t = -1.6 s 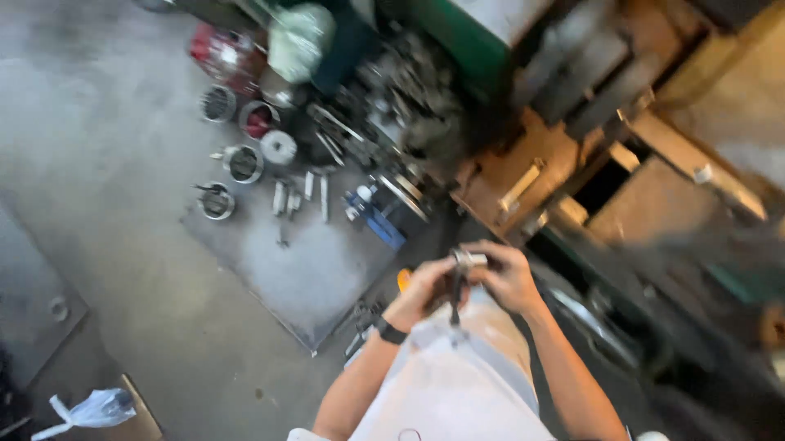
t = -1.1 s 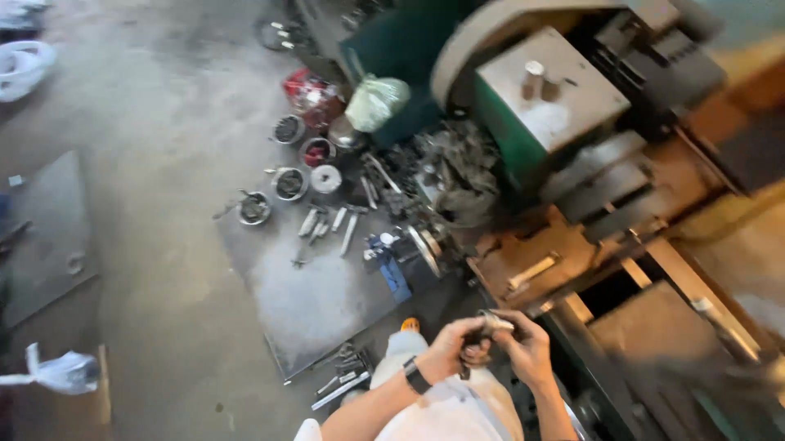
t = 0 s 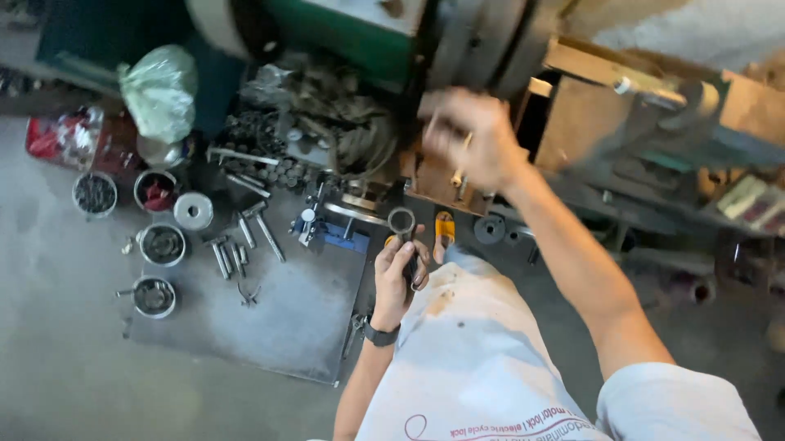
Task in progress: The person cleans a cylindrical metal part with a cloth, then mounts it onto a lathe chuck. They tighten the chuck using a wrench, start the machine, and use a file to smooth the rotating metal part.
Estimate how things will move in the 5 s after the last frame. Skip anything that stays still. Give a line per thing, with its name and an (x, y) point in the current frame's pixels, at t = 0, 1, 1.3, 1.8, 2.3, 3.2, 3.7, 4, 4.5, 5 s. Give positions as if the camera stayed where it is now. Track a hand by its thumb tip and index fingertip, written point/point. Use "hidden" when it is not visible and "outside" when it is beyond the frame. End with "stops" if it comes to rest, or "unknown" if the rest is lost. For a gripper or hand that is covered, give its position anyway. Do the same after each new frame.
steel connecting rod: (406, 245) outside outside (654, 5) (650, 8) (648, 8) outside outside outside (632, 1)
left hand: (411, 243)/(423, 228) (615, 58)/(625, 49) (604, 16)/(617, 0) (581, 25)/(592, 12) (584, 26)/outside (572, 32)/(581, 14) (611, 23)/outside (541, 28)/(548, 24) (555, 33)/(548, 33) (561, 66)/(555, 65)
right hand: (430, 123)/(424, 104) (556, 129)/(559, 104) (559, 128)/(554, 120) (522, 77)/(552, 25) (526, 76)/(555, 22) (532, 73)/(560, 21) (527, 74)/(555, 21) (519, 81)/(545, 32) (518, 78)/(540, 30) (540, 61)/(549, 27)

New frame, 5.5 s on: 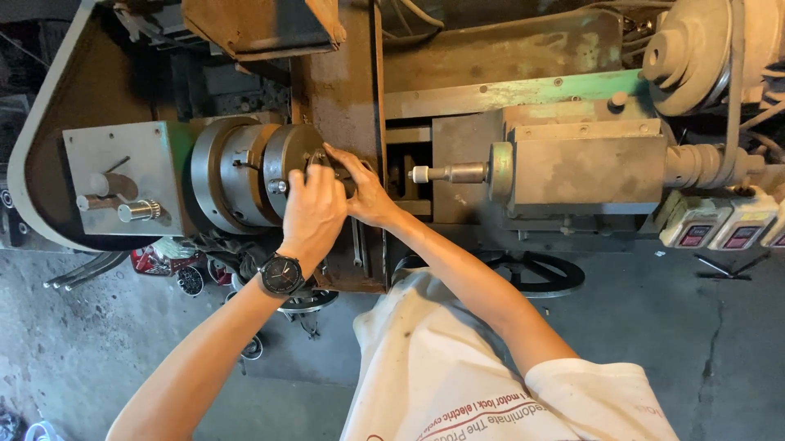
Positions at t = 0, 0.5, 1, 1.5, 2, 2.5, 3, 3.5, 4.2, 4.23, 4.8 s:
steel connecting rod: (287, 184) (279, 195) (268, 204) (229, 216) (219, 226) (134, 317) stops
small combination wrench: (357, 241) (357, 241) (357, 241) (357, 241) (357, 241) (357, 241) (350, 258) (347, 196) (358, 198) (360, 199) (339, 194)
round lathe chuck with faceplate: (255, 174) (255, 174) (255, 174) (255, 174) (255, 174) (237, 200) (262, 169) (264, 168) (252, 178) (251, 179) (261, 173)
left hand: (329, 187)/(326, 193) (332, 186)/(329, 163) (337, 184)/(331, 163) (338, 186)/(335, 163) (352, 206)/(342, 173) (201, 203)/(190, 191) (207, 156)/(172, 136) (206, 159)/(187, 137) (211, 197)/(173, 181) (214, 203)/(175, 189) (210, 154)/(188, 133)
right hand: (320, 203)/(326, 150) (321, 201)/(324, 154) (340, 178)/(341, 178) (328, 175)/(336, 190) (337, 189)/(341, 183) (361, 213)/(359, 196) (335, 268)/(340, 266) (340, 212)/(328, 184) (345, 207)/(336, 179) (347, 206)/(339, 178) (323, 211)/(316, 183)

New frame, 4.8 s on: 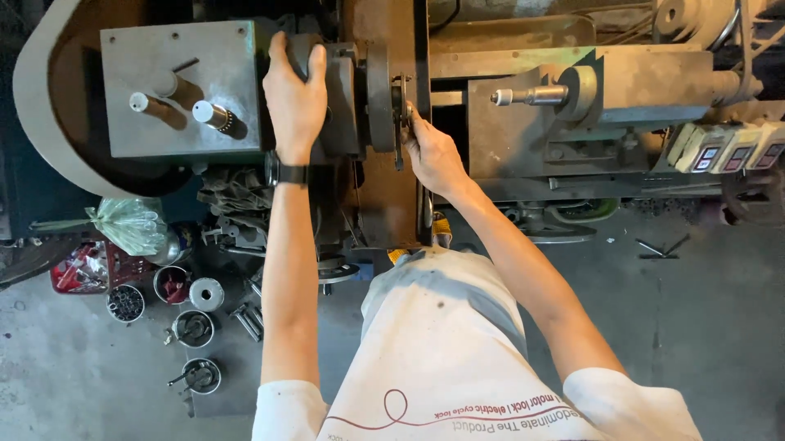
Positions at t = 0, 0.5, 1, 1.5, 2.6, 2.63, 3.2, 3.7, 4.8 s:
small combination wrench: (412, 129) (430, 132) (413, 130) (417, 155) (398, 206) stops
round lathe chuck with faceplate: (341, 98) (339, 97) (341, 95) (339, 96) (333, 100) (333, 98) (321, 106) (336, 99) (398, 79)
short steel bar: hidden hidden hidden hidden (424, 217) (426, 218) (427, 212) (433, 212) (447, 201)
left hand: (317, 54)/(285, 37) (313, 94)/(282, 73) (313, 73)/(285, 48) (311, 79)/(282, 58) (319, 29)/(294, 41) (319, 30)/(296, 45) (343, 198)/(332, 186) (329, 3)/(312, 9) (319, 38)/(310, 30)
right hand: (405, 138)/(406, 104) (426, 138)/(430, 102) (413, 140)/(410, 106) (412, 148)/(416, 140) (418, 225)/(418, 214) (420, 226)/(422, 216) (432, 222)/(433, 216) (437, 223)/(438, 216) (446, 205)/(453, 208)

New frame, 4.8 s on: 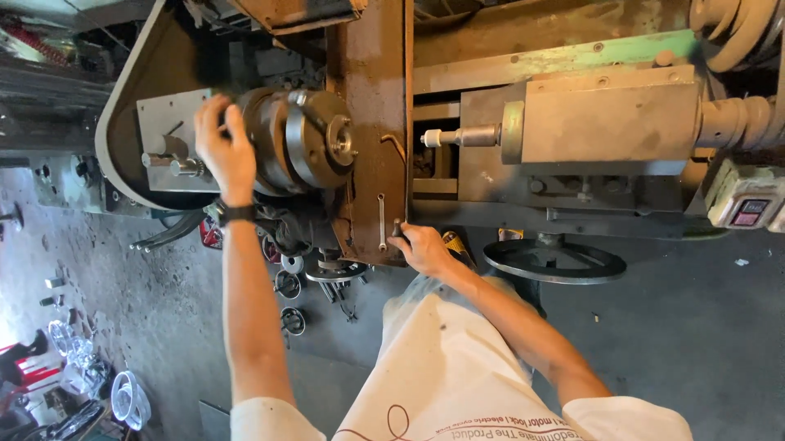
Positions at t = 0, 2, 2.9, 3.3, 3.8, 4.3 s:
small combination wrench: (381, 222) (381, 222) (381, 222) (364, 215) (365, 179) (366, 190)
round lathe chuck with faceplate: (290, 141) (262, 148) (239, 163) (239, 158) (243, 157) (248, 156)
short steel bar: (396, 232) (322, 79) (400, 234) hidden hidden hidden
left hand: (231, 109)/(226, 102) (294, 222)/(292, 212) (241, 110)/(231, 104) stops
right hand: (389, 238)/(399, 240) (345, 68)/(346, 72) (380, 195)/(391, 190) (361, 194)/(368, 185) (357, 159)/(362, 146) (356, 159)/(358, 153)

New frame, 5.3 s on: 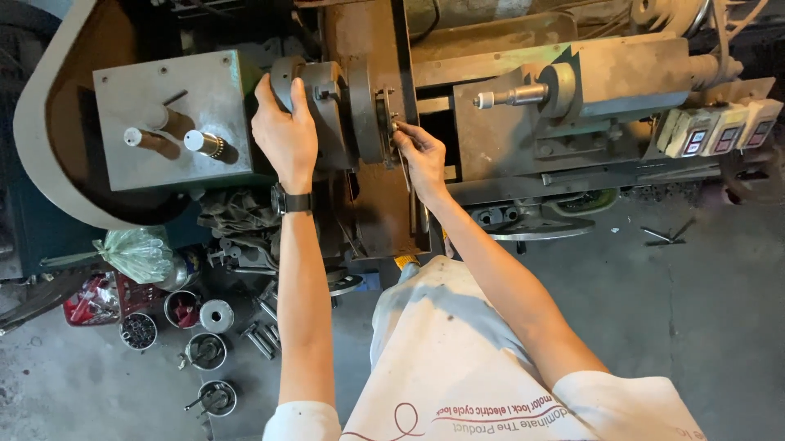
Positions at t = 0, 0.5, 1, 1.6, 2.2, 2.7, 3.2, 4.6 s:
small combination wrench: (404, 162) (422, 176) (407, 161) (403, 191) stops
strip of emery cloth: hidden hidden hidden hidden hidden hidden (382, 296) (613, 251)
left hand: (294, 81)/(267, 74) (293, 95)/(266, 83) (296, 100)/(267, 80) (297, 101)/(269, 85) (236, 258)/(226, 249) unknown
right hand: (397, 137)/(395, 125) (419, 137)/(417, 132) (403, 131)/(398, 125) (404, 163)/(404, 156) (273, 233)/(268, 227) (272, 249)/(274, 248) (674, 164)/(725, 147) (624, 244)/(618, 232)

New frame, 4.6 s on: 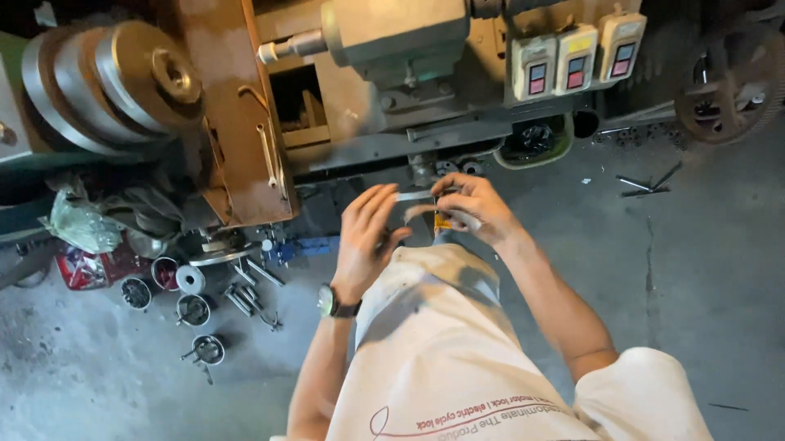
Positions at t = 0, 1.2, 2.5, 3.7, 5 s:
strip of emery cloth: (429, 212) (312, 244) (272, 130) (186, 78) (179, 76)
left hand: (413, 227)/(397, 196) (255, 189)/(248, 188) (271, 207)/(265, 201) outside outside
right hand: (440, 204)/(436, 191) (308, 236)/(315, 234) (269, 127)/(270, 128) (189, 84)/(175, 71) (178, 85)/(156, 81)

